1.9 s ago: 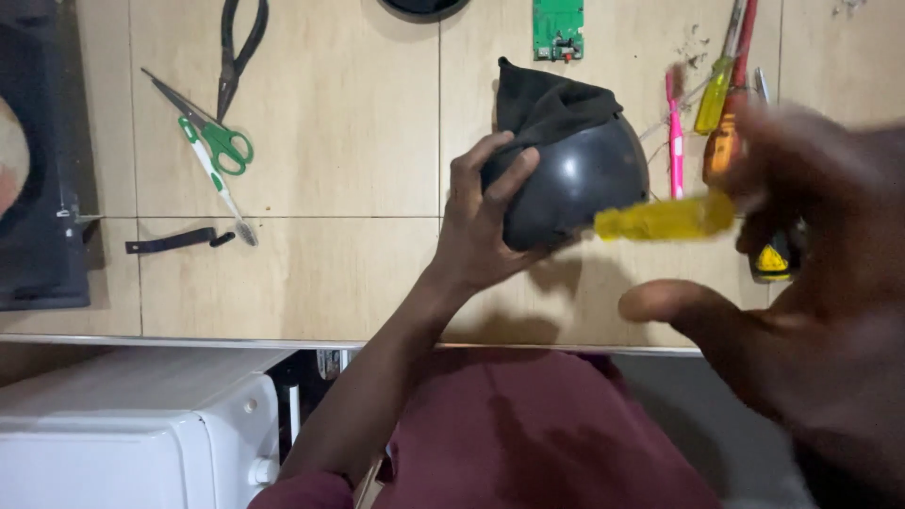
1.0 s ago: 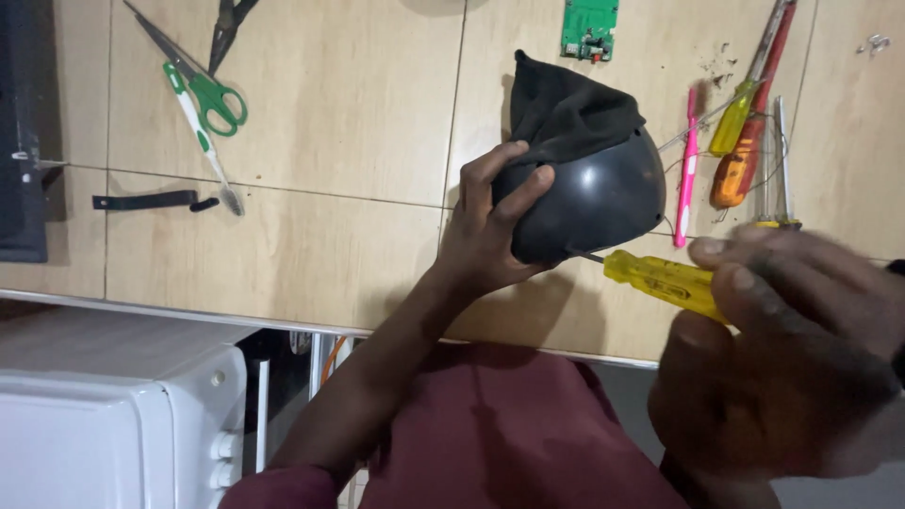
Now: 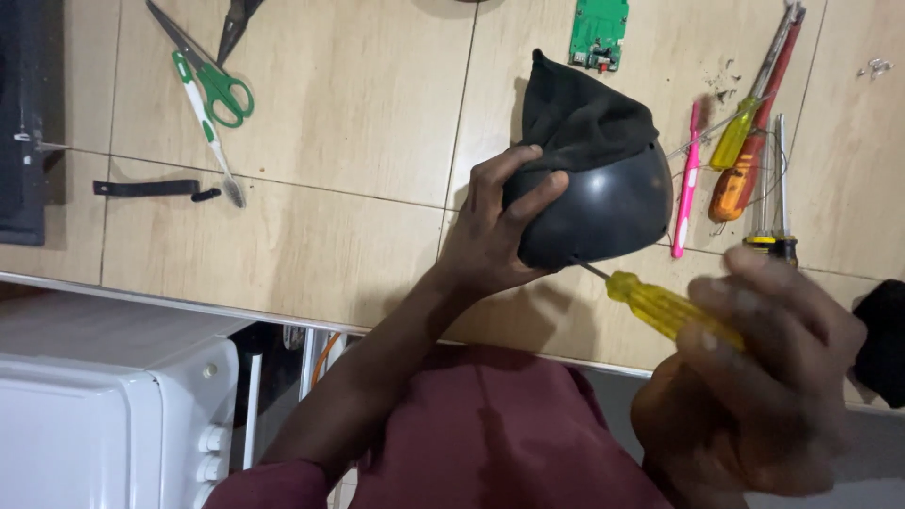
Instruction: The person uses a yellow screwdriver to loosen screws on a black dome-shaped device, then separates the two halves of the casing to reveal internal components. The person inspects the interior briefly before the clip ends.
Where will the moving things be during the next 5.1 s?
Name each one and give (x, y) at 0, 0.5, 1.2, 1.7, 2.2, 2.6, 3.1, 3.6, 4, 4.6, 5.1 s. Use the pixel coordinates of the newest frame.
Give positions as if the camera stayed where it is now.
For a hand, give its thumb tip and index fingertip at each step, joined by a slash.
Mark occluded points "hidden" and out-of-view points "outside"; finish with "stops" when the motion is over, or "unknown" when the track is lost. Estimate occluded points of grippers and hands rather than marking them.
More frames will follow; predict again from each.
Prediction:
long yellow-handled screwdriver: (645, 300) (655, 298) (664, 298) (667, 291) (692, 295) (685, 296) (680, 304) (688, 292) (691, 281) (677, 280) (674, 281)
right hand: (684, 354)/(693, 346) (683, 351)/(699, 356) (689, 318)/(706, 321) (731, 329)/(728, 354) (723, 338)/(745, 324) (734, 337)/(742, 327) (736, 362)/(772, 331) (720, 337)/(732, 352) (705, 319)/(750, 309) (696, 298)/(761, 308) (682, 288)/(803, 276)

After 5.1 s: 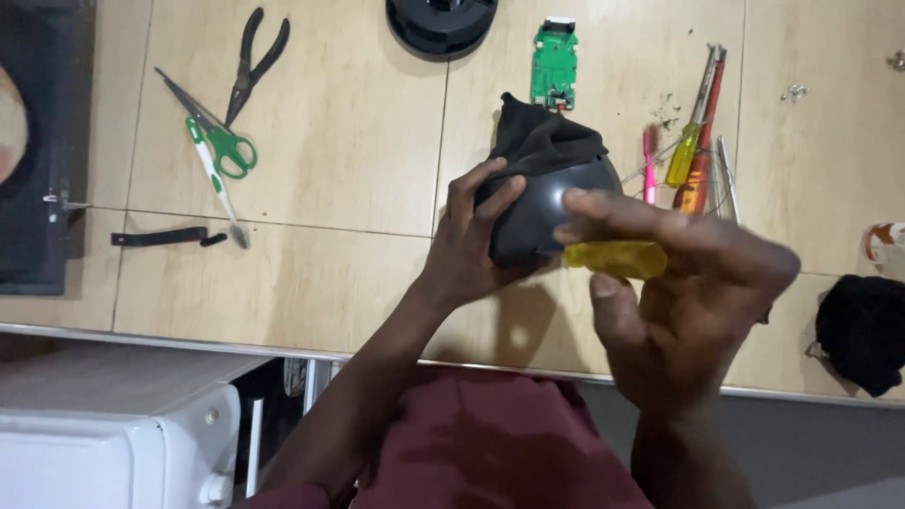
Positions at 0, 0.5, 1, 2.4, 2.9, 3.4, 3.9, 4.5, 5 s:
long yellow-handled screwdriver: (594, 256) (813, 341) (584, 273) (627, 213) stops
black dome-shaped device with attached fabric: (552, 188) (550, 192) (540, 195) (518, 203) (550, 232) (540, 229) (555, 231) (551, 234) (556, 251)
left hand: (554, 264)/(518, 184) (548, 265)/(513, 178) (532, 268)/(494, 166) (490, 265)/(451, 158) (549, 341)/(564, 174) (532, 299)/(539, 167) (534, 287)/(528, 166) (519, 302)/(516, 167) (516, 271)/(529, 195)
right hand: (607, 265)/(675, 236) (821, 346)/(817, 310) (616, 245)/(632, 228) (539, 287)/(580, 158) (529, 308)/(567, 187) (539, 315)/(582, 177) (551, 314)/(588, 190) (546, 318)/(616, 178) (523, 323)/(611, 221)

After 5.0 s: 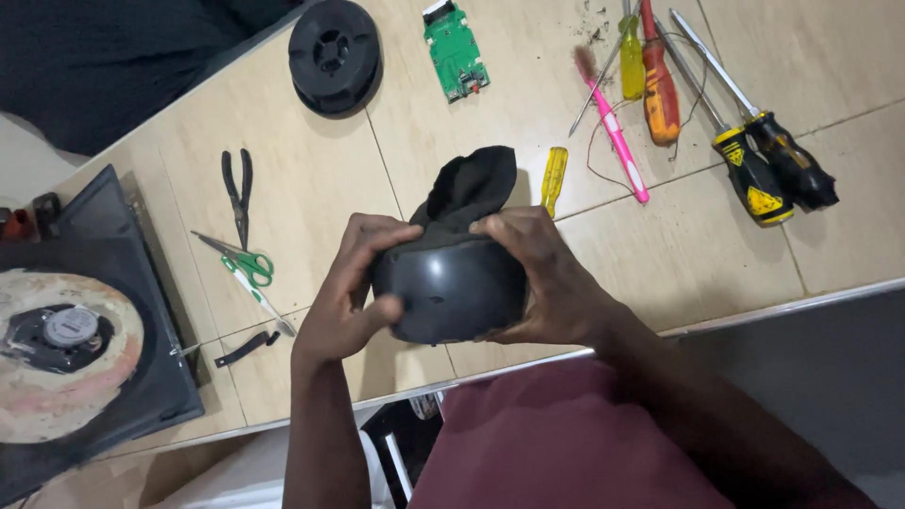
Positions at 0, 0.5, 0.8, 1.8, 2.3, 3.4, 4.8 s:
black dome-shaped device with attached fabric: (451, 269) (461, 263) (480, 279) (498, 318) (491, 322) (484, 336) (482, 320)
left hand: (387, 320)/(413, 224) (396, 234)/(415, 242) (449, 253)/(456, 271) (455, 283)/(459, 256) (399, 322)/(432, 277) (500, 425)/(479, 369) (436, 283)/(450, 280)
right hand: (471, 339)/(484, 219) (542, 328)/(490, 210) (482, 259)/(484, 247) (536, 328)/(526, 298) (506, 278)/(501, 280) (516, 357)/(523, 354) (507, 316)/(519, 327)

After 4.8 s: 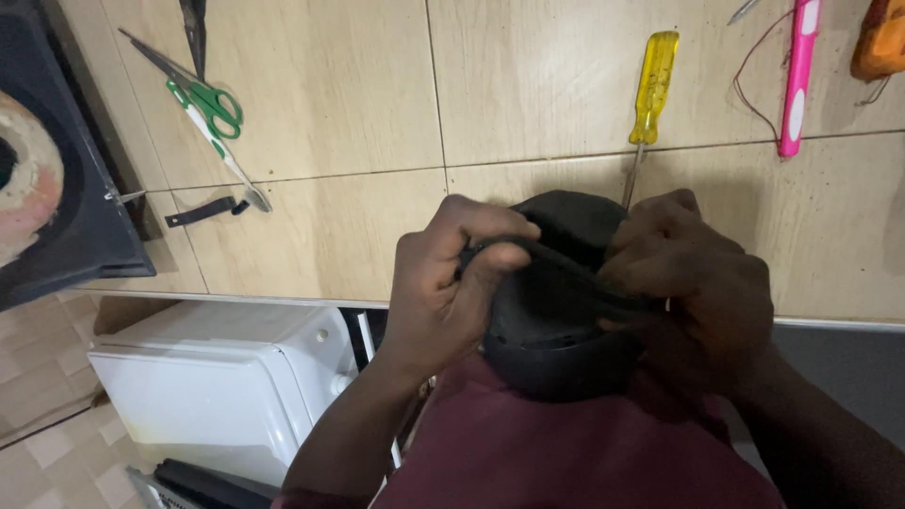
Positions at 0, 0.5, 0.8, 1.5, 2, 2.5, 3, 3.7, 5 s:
black dome-shaped device with attached fabric: (561, 301) (570, 296) (568, 281) (487, 186) (516, 202) (519, 200) (508, 175) (525, 145) (511, 178)
left hand: (517, 242)/(529, 233) (576, 177)/(577, 185) (567, 182)/(561, 129) (433, 187)/(400, 98) (420, 172)/(441, 105) (433, 215)/(440, 100) (446, 273)/(397, 112) (527, 299)/(416, 105) (353, 133)/(446, 51)
right hand: (597, 302)/(596, 308) (647, 246)/(672, 223) (646, 205)/(669, 190) (569, 236)/(596, 34) (554, 231)/(583, 75) (549, 260)/(589, 81) (564, 335)/(622, 81) (733, 212)/(627, 75) (526, 223)/(574, 57)

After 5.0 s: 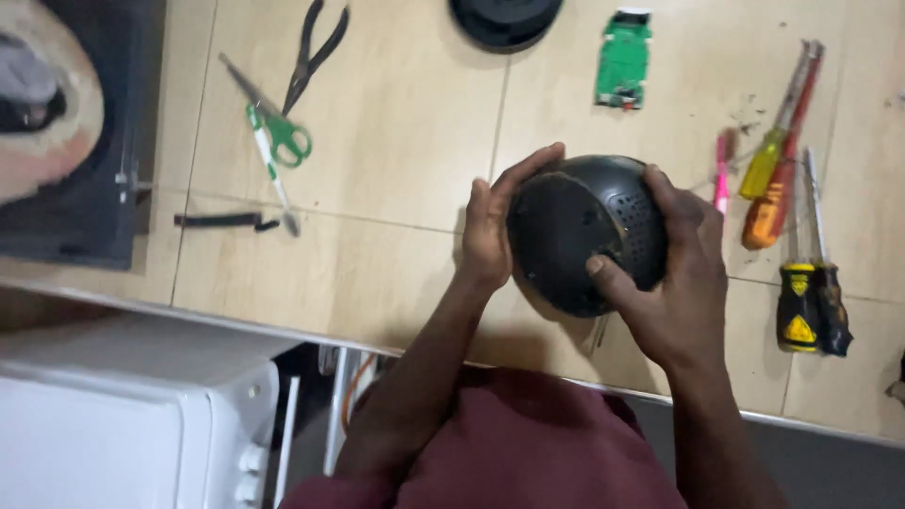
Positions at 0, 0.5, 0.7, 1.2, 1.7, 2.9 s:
black dome-shaped device with attached fabric: (588, 235) (497, 198) (511, 207) (533, 207) (556, 204) (591, 192)
left hand: (481, 181)/(551, 153) (419, 176)/(469, 151) (416, 181)/(469, 151) (434, 185)/(488, 162) (528, 287)/(532, 137) (587, 259)/(536, 139)
right hand: (597, 265)/(651, 174) (476, 239)/(486, 146) (492, 235)/(504, 143) (519, 242)/(535, 142) (568, 305)/(645, 157) (882, 321)/(889, 306)

